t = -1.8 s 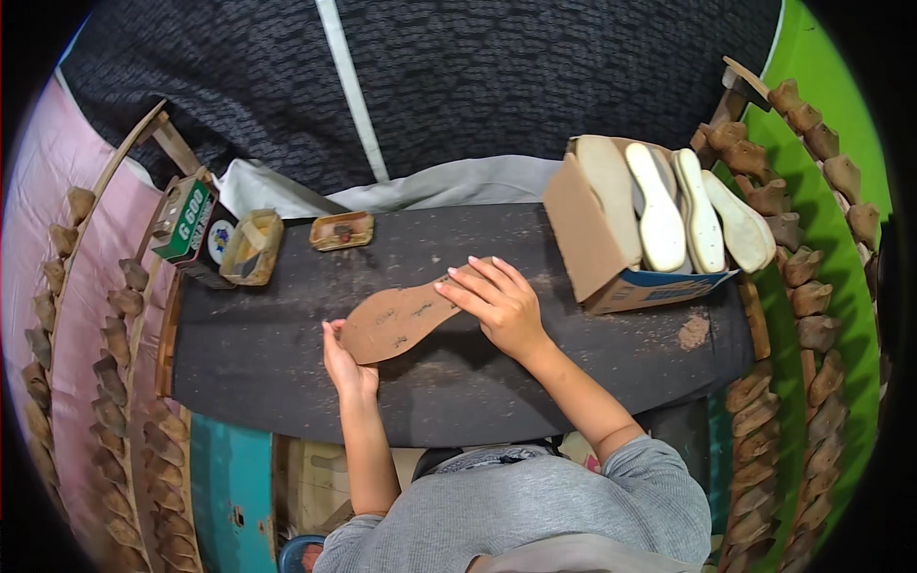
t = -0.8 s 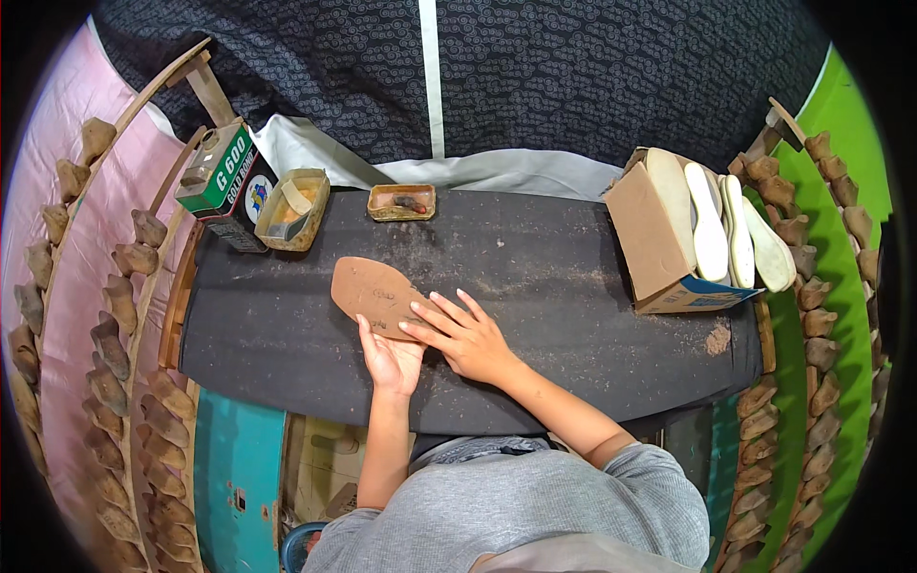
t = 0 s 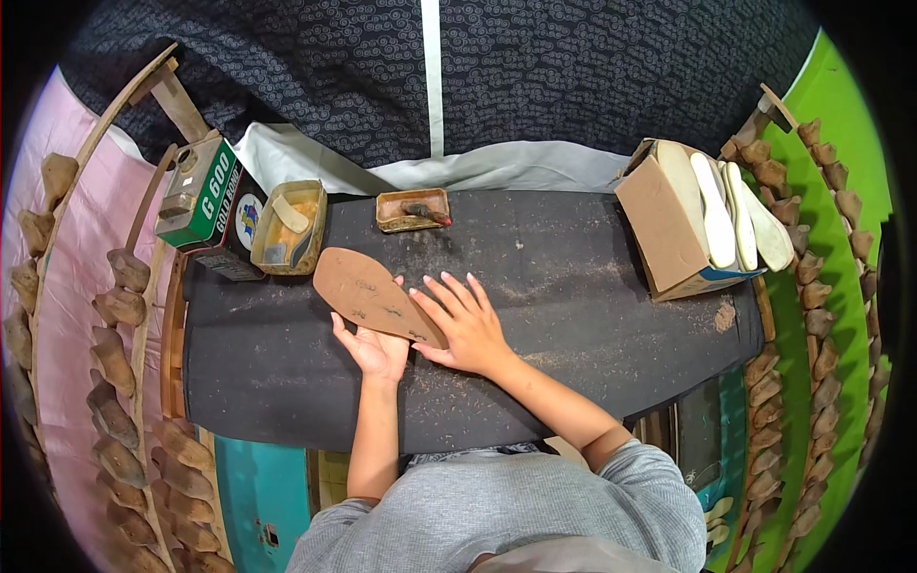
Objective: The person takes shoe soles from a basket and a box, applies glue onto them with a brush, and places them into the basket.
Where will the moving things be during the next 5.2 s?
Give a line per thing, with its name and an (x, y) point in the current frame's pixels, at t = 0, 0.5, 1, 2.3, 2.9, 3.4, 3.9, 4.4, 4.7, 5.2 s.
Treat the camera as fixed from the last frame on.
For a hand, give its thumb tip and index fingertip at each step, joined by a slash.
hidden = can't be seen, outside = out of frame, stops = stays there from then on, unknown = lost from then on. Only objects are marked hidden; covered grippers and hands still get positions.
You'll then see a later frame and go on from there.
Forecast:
brown shoe sole: (378, 302) (389, 319) (396, 319) (411, 317) (424, 324) (430, 329) (434, 327) (425, 325) (416, 323) (397, 311)
glue brush with red and black handle: (427, 213) (427, 213) (425, 209) (426, 279) (452, 327) (463, 332) (467, 307) (443, 308) (452, 327) (424, 325)
left hand: (332, 310)/(368, 274) (332, 324)/(382, 288) (343, 321)/(395, 291) (356, 302)/(419, 280) (373, 306)/(434, 290) (384, 306)/(444, 301) (387, 309)/(451, 308) (375, 307)/(438, 304) (363, 306)/(424, 287) (341, 305)/(405, 269)
right hand: (421, 345)/(417, 293) (443, 262)/(438, 237) (434, 221)/(438, 197) (448, 314)/(441, 298) (465, 362)/(465, 343) (482, 356)/(477, 332) (482, 337)/(476, 324) (461, 354)/(457, 337) (471, 359)/(462, 348) (457, 369)/(441, 358)

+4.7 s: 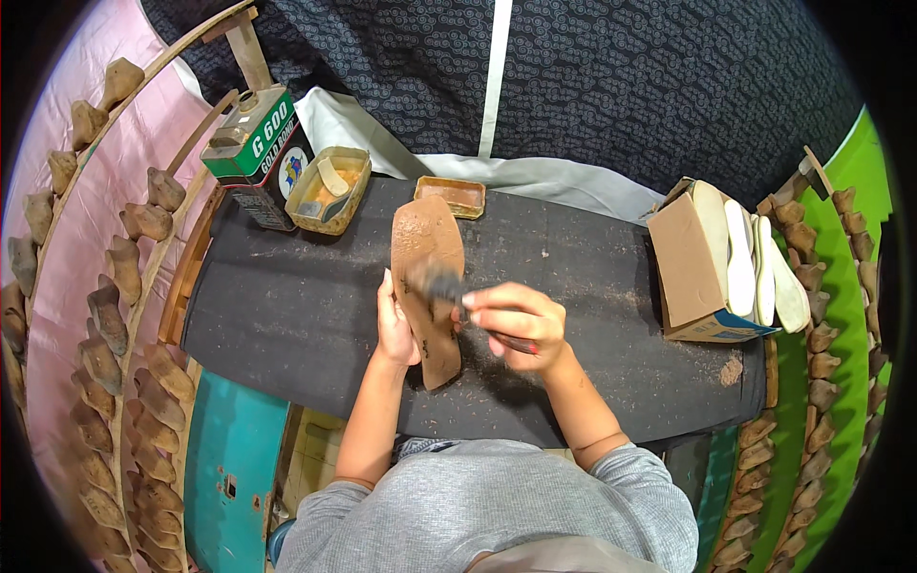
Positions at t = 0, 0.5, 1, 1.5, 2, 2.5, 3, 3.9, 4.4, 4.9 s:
brown shoe sole: (428, 298) (413, 281) (408, 274) (395, 275) (386, 271) (378, 270) (362, 268) (414, 284) (430, 295) (439, 300)
glue brush with red and black handle: (463, 299) (436, 292) (433, 306) (429, 327) (446, 342) (452, 353) (447, 355) (464, 311) (468, 323) (473, 279)
left hand: (381, 270)/(444, 266) (361, 263)/(429, 244) (357, 259)/(423, 236) (345, 260)/(410, 236) (333, 258)/(395, 228) (322, 259)/(381, 227) (310, 261)/(364, 223) (359, 270)/(427, 254) (378, 276)/(447, 267) (389, 281)/(456, 275)
right hand: (473, 339)/(467, 321) (457, 345)/(445, 326) (460, 355)/(446, 338) (458, 365)/(442, 351) (468, 368)/(454, 355) (468, 373)/(456, 359) (466, 383)/(453, 368) (474, 343)/(469, 322) (483, 349)/(478, 331) (481, 323)/(480, 302)

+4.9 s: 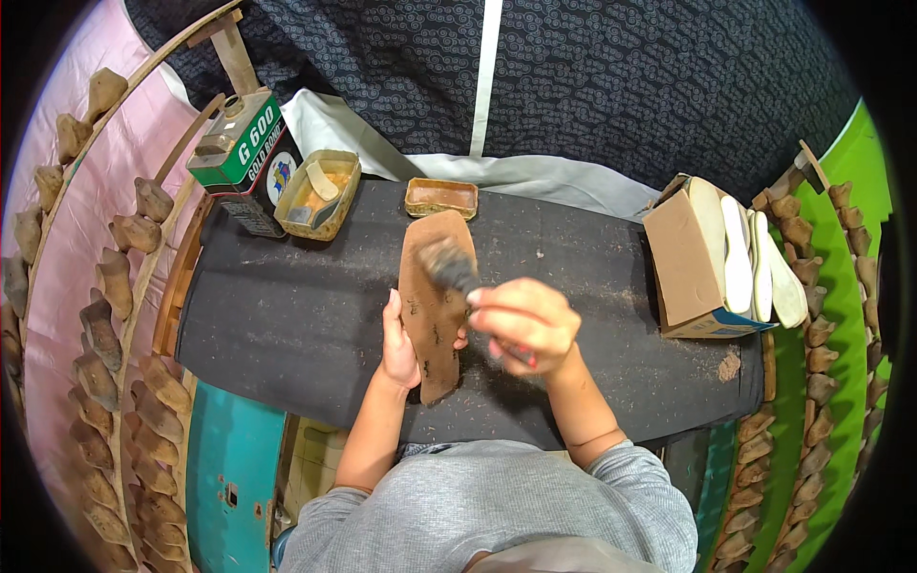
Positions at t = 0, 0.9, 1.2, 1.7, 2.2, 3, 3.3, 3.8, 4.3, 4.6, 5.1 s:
brown shoe sole: (436, 307) (430, 301) (431, 304) (430, 304) (418, 304) (409, 301) (412, 299) (398, 289) (394, 284) (382, 281) (371, 277)
glue brush with red and black handle: (470, 288) (466, 292) (452, 307) (445, 301) (461, 307) (467, 288) (473, 268) (451, 294) (447, 299) (443, 346) (454, 346)
left hand: (384, 288)/(452, 281) (378, 282)/(452, 276) (377, 284)/(445, 272) (374, 284)/(440, 272) (367, 285)/(433, 274) (359, 283)/(433, 276) (357, 283)/(432, 277) (338, 275)/(408, 255) (331, 271)/(399, 244) (326, 268)/(392, 244) (319, 262)/(376, 235)
right hand: (480, 332)/(478, 313) (476, 329)/(477, 312) (466, 353)/(464, 331) (458, 342)/(456, 325) (478, 333)/(474, 315) (476, 319)/(470, 300) (482, 317)/(479, 296) (464, 342)/(460, 324) (455, 347)/(450, 329) (458, 370)/(448, 358) (469, 368)/(461, 356)

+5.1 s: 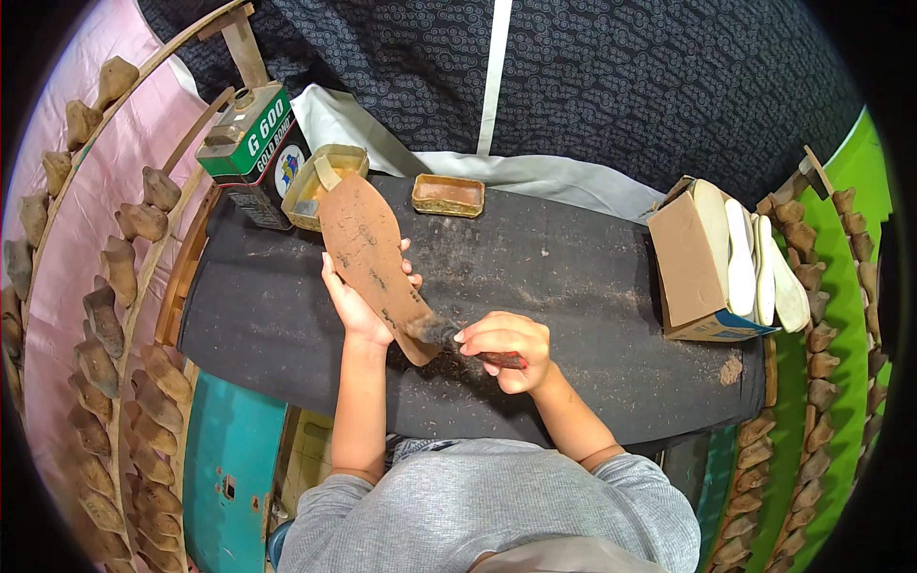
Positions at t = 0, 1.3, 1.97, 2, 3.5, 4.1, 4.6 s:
brown shoe sole: (377, 269) (400, 254) (383, 246) (382, 247) (363, 248) (398, 253) (383, 249)
glue brush with red and black handle: (458, 338) (464, 309) (466, 316) (461, 319) (466, 348) (475, 309) (474, 322)
left hand: (326, 253)/(383, 227) (354, 250)/(404, 226) (340, 245)/(398, 229) (339, 245)/(397, 228) (319, 249)/(371, 224) (349, 247)/(408, 231) (341, 249)/(401, 233)
right hand: (473, 362)/(465, 348) (473, 344)/(468, 329) (482, 353)/(478, 339) (478, 354)/(474, 339) (493, 359)/(478, 348) (488, 337)/(481, 324) (488, 344)/(483, 332)

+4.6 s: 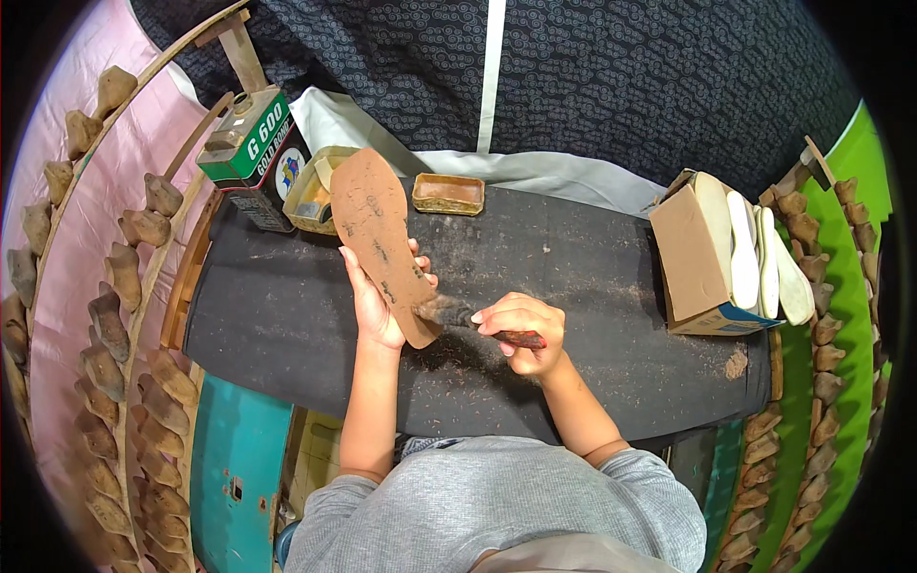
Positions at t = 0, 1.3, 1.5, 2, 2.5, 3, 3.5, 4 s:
brown shoe sole: (383, 249) (362, 249) (370, 252) (433, 257) (445, 270) (412, 257) (388, 269) (397, 275)
glue brush with red and black handle: (474, 319) (490, 300) (482, 335) (491, 274) (479, 249) (450, 334) (476, 208) (472, 197)
left hand: (341, 250)/(401, 232) (319, 250)/(373, 226) (330, 250)/(388, 234) (389, 255)/(450, 254) (405, 269)/(453, 268) (369, 263)/(429, 257) (349, 271)/(399, 255) (361, 277)/(410, 266)
right hand: (489, 341)/(483, 329) (509, 326)/(491, 315) (507, 349)/(490, 338) (508, 297)/(498, 284) (494, 279)/(483, 263) (478, 354)/(457, 347) (498, 224)/(498, 212) (475, 204)/(477, 196)

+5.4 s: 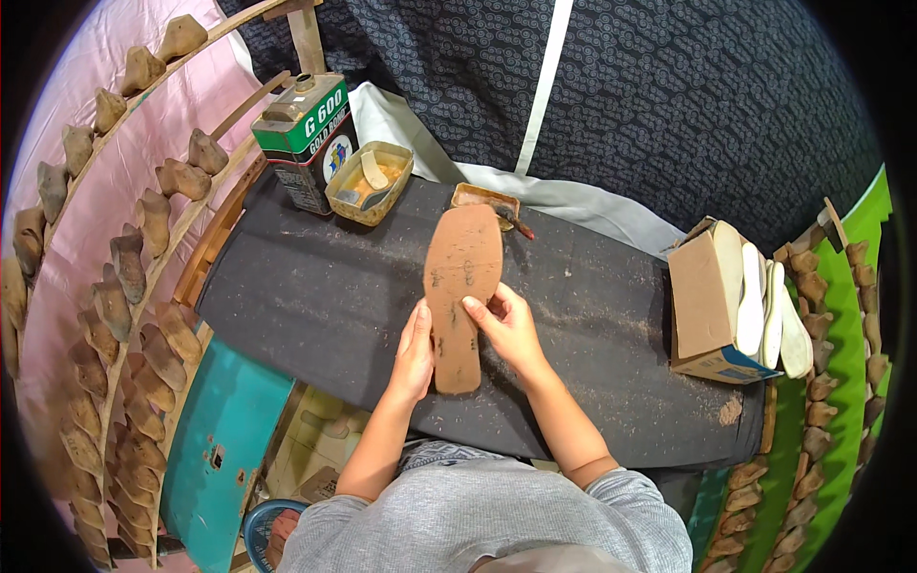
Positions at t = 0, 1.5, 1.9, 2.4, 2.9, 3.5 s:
brown shoe sole: (458, 298) outside outside outside (286, 546) (287, 525)
left hand: (417, 303)/(437, 288) outside outside outside (302, 567)/(275, 555) (293, 545)/(272, 532)
right hand: (466, 301)/(465, 286) outside/(359, 546) outside outside/(289, 570) (301, 538)/(290, 510) (307, 519)/(301, 498)

